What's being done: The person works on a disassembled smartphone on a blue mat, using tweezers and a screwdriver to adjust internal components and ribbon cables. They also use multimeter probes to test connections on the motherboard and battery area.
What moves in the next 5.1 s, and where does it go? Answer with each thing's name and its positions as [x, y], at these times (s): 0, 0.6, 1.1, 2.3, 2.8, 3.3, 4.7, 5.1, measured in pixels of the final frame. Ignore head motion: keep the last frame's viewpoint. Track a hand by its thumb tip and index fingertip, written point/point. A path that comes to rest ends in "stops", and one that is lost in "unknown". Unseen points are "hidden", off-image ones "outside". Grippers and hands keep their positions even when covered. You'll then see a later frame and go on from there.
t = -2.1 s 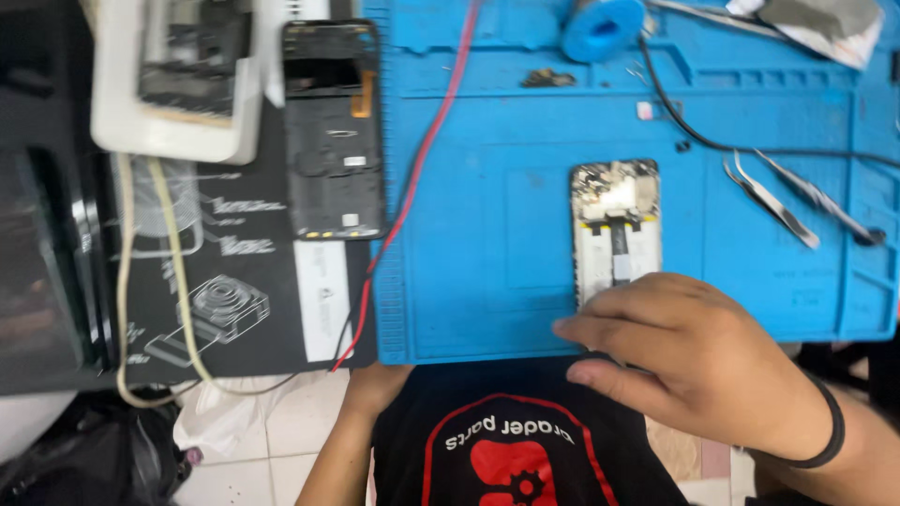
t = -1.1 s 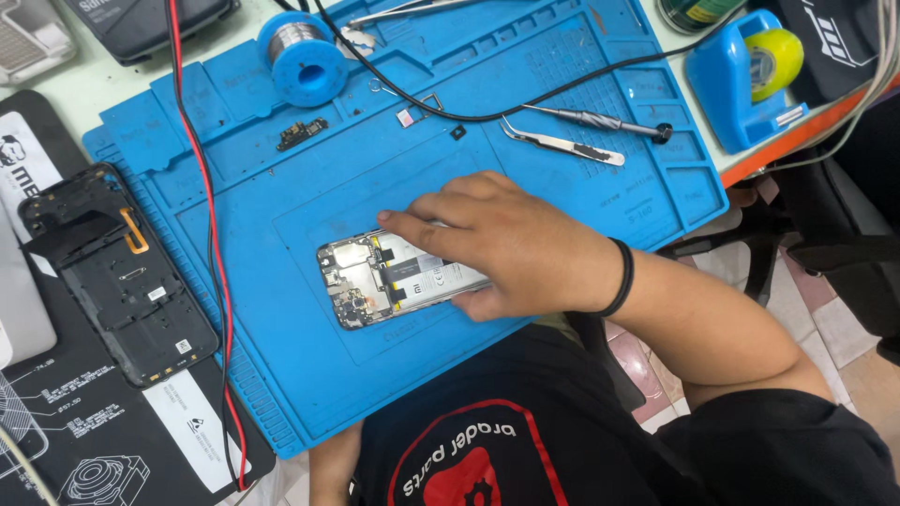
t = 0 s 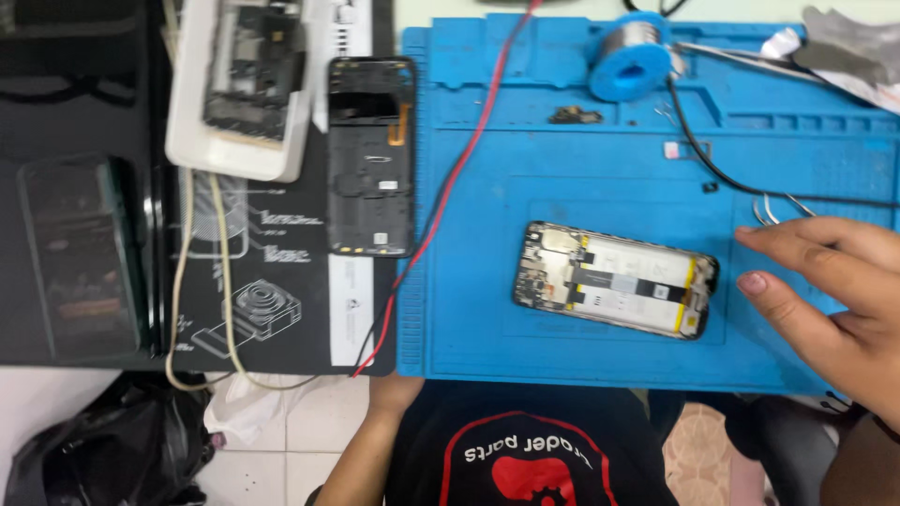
black motherboard cover with flap: [370, 96] [370, 96] [361, 47] [370, 102] stops
small black loudspeaker module: [368, 187] [368, 187] [368, 187] [355, 177] [364, 169] [372, 239] [385, 242] [385, 242]
left hand: [433, 321]/[420, 288] [432, 323]/[421, 300] [430, 331]/[419, 308] [429, 328]/[415, 304] [433, 333]/[415, 311] [433, 331]/[411, 305] [440, 336]/[427, 321] [443, 333]/[428, 310]
right hand: [737, 273]/[743, 227] [447, 114]/[445, 93] [397, 24]/[409, 22] [397, 197]/[387, 176] [404, 163]/[385, 152] [404, 230]/[390, 218] [661, 398]/[660, 354] [702, 416]/[699, 363]

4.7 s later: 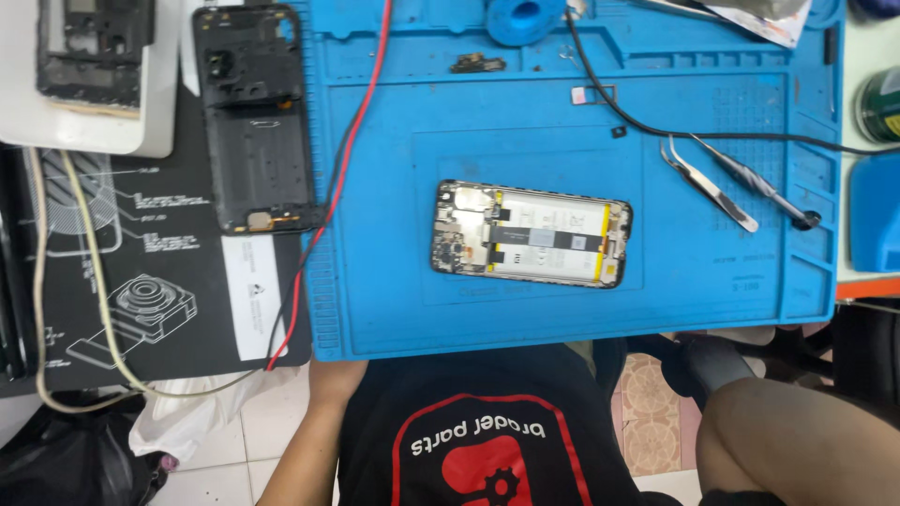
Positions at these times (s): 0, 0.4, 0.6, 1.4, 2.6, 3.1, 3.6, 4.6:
black plastic antenna shield plate: [110, 25] [110, 25] [110, 25] [110, 25] [110, 25] outside outside [92, 38]
left hand: [378, 315]/[364, 303] [380, 312]/[363, 290] [386, 315]/[372, 291] [392, 370]/[377, 334] [387, 369]/[385, 331] outside outside [202, 348]/[217, 330]
right hand: [579, 341]/[574, 298] [619, 354]/[613, 302] [673, 360]/[672, 298] [728, 168]/[748, 142] unknown

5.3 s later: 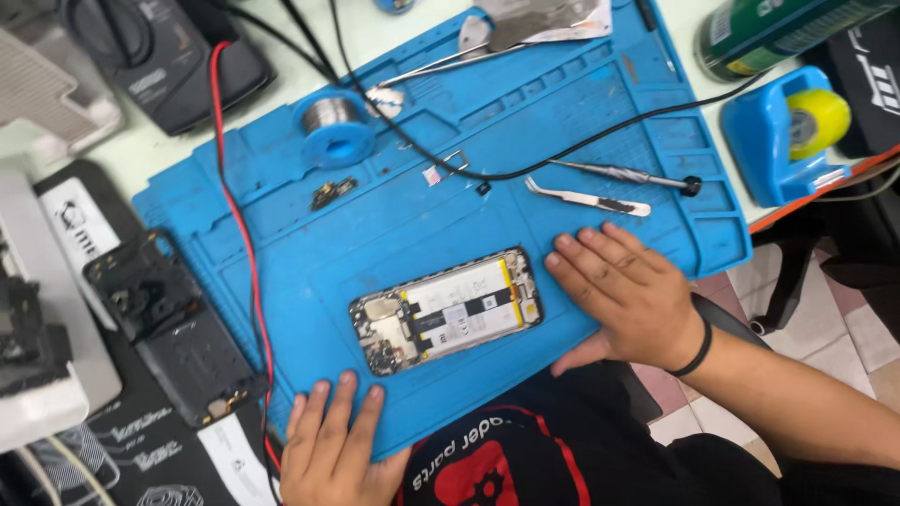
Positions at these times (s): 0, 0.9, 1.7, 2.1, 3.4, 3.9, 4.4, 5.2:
disassembled smartphone with exposed battery: [446, 311] [446, 311] [463, 303] [468, 294] outside outside outside outside
left hand: [411, 424]/[372, 391] [456, 462]/[396, 427] outside/[408, 487] [463, 504]/[408, 479] outside/[495, 451] outside/[499, 485] outside/[484, 484] outside
right hand: [546, 361]/[553, 255] [582, 369]/[566, 260] [502, 318]/[453, 226] [501, 306]/[470, 235] outside outside outside outside

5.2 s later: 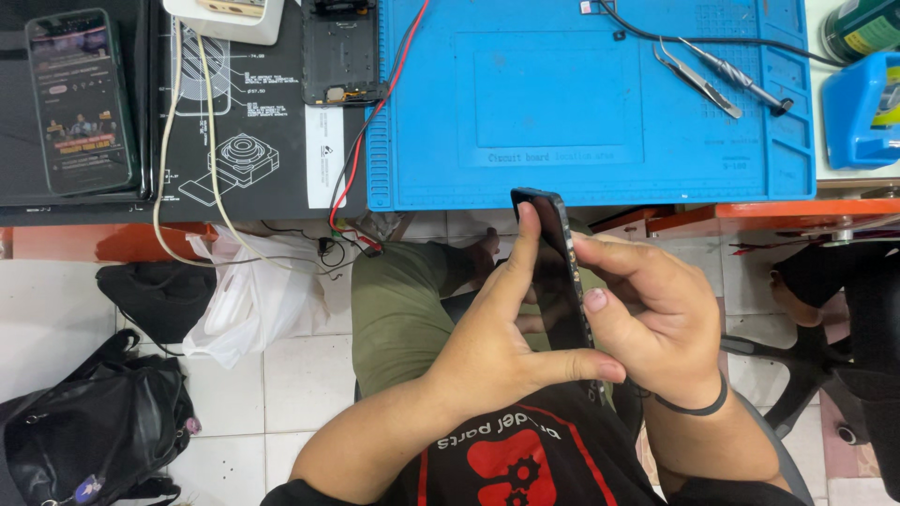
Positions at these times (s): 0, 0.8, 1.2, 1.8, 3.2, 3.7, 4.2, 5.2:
disassembled smartphone with exposed battery: [560, 288] [558, 293] [577, 294] [622, 210] [628, 176] [626, 175] [626, 183] [625, 183]
left hand: [612, 380]/[523, 204] [615, 395]/[529, 211] [627, 403]/[546, 215] [679, 299]/[614, 113] [690, 259]/[623, 75] [691, 257]/[621, 74] [688, 266]/[623, 78] [684, 269]/[621, 76]
right hand: [595, 289]/[582, 248] [597, 313]/[595, 266] [613, 316]/[613, 269] [667, 202]/[672, 166] [674, 171]/[675, 139] [671, 169]/[674, 133] [673, 176]/[677, 142] [668, 178]/[674, 139]

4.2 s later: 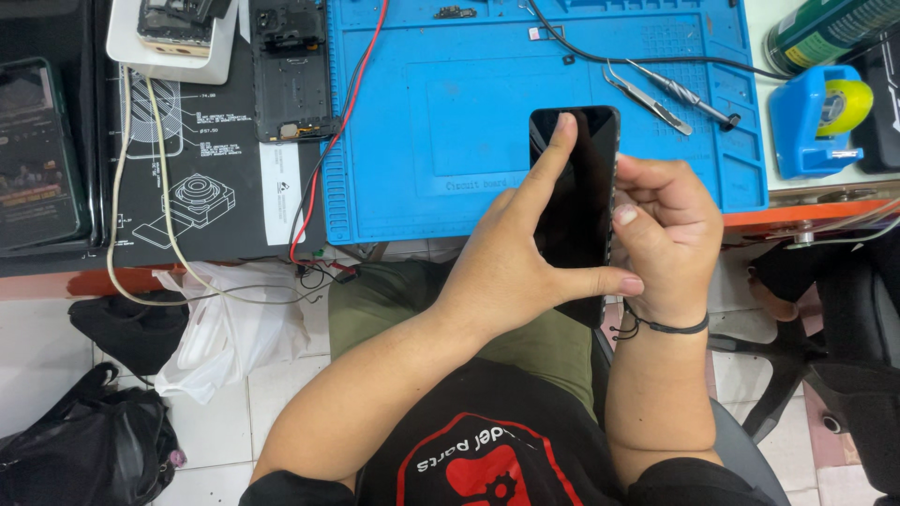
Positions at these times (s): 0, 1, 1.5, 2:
disassembled smartphone with exposed battery: [575, 214] [573, 214] [587, 192] [598, 166]
left hand: [636, 296]/[561, 115] [632, 301]/[558, 114] [623, 280]/[578, 110] [558, 260]/[491, 147]
right hand: [621, 203]/[623, 170] [616, 206]/[619, 168] [613, 193]/[629, 158] [643, 142]/[644, 123]

